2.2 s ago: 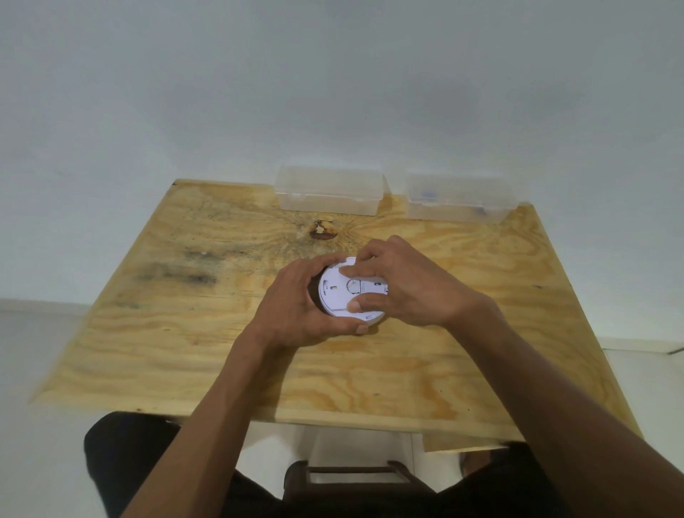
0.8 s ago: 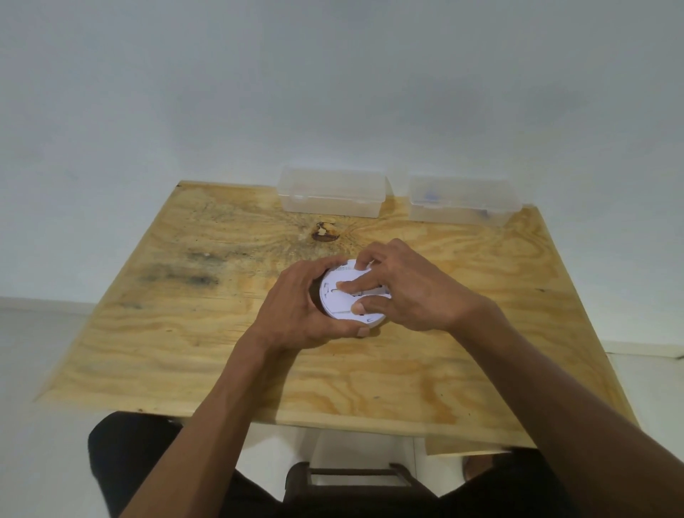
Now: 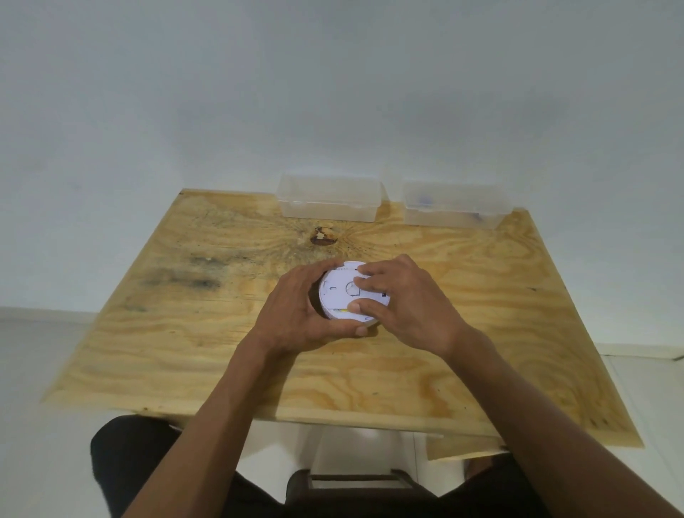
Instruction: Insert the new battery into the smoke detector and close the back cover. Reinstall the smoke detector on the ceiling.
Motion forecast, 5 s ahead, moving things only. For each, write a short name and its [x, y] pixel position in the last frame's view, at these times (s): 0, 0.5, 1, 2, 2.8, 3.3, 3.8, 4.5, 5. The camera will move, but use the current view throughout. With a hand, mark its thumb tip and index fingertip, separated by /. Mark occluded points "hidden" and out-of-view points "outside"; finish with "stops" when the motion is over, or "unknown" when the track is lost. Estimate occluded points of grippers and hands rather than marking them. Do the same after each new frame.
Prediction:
round white smoke detector: [353, 294] [362, 290] [365, 265] [375, 257] [372, 250] [374, 251] [375, 253] [374, 250] [371, 244]
left hand: [371, 330]/[355, 265] [357, 307]/[347, 266] [339, 260]/[349, 252] [349, 259]/[351, 245] [346, 252]/[348, 241] [348, 254]/[350, 241] [350, 255]/[352, 241] [348, 251]/[352, 240] [345, 251]/[351, 236]
right hand: [351, 303]/[353, 282] [362, 325]/[363, 272] [387, 266]/[384, 251] [407, 258]/[398, 249] [399, 259]/[396, 240] [406, 253]/[399, 242] [405, 254]/[398, 244] [404, 251]/[397, 243] [399, 262]/[399, 242]

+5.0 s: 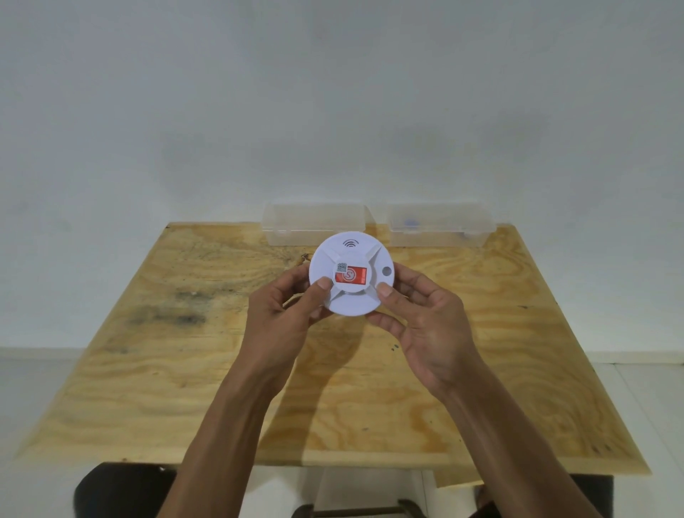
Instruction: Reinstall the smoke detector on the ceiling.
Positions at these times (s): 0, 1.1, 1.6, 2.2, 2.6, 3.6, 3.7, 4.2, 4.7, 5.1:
round white smoke detector: [352, 273] [352, 272] [353, 274] [352, 274] [350, 274] [355, 188] [358, 130] outside hidden hidden
left hand: [326, 283]/[332, 267] [328, 280]/[330, 272] [326, 284]/[330, 274] [325, 284]/[330, 275] [323, 285]/[328, 274] [325, 197]/[324, 180] [327, 137]/[320, 123] outside unknown
right hand: [380, 291]/[380, 269] [382, 289]/[383, 268] [382, 288]/[383, 268] [382, 288]/[383, 266] [381, 289]/[383, 266] [389, 195]/[394, 175] [398, 139]/[402, 119] outside unknown

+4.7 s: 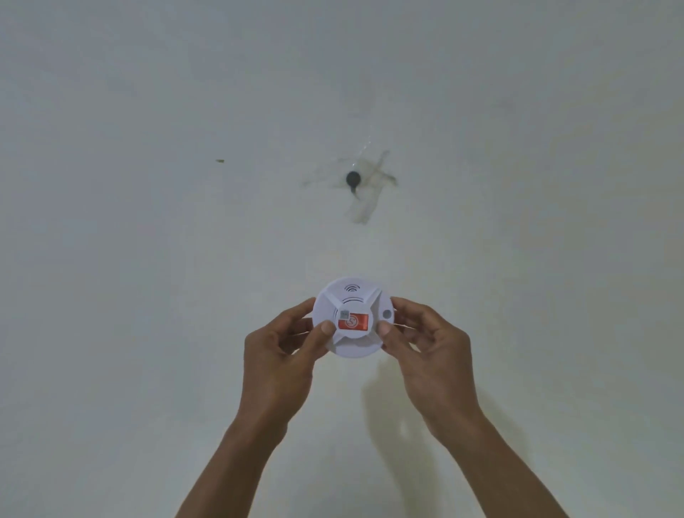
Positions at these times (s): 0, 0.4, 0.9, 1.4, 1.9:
round white smoke detector: [354, 318] [357, 204] [355, 180] [355, 188] [355, 189]
left hand: [331, 324]/[322, 299] [336, 209]/[329, 187] [336, 184]/[328, 168] [338, 189]/[326, 177] [337, 190]/[322, 176]
right hand: [381, 326]/[385, 303] [385, 209]/[391, 193] [380, 181]/[381, 170] stops

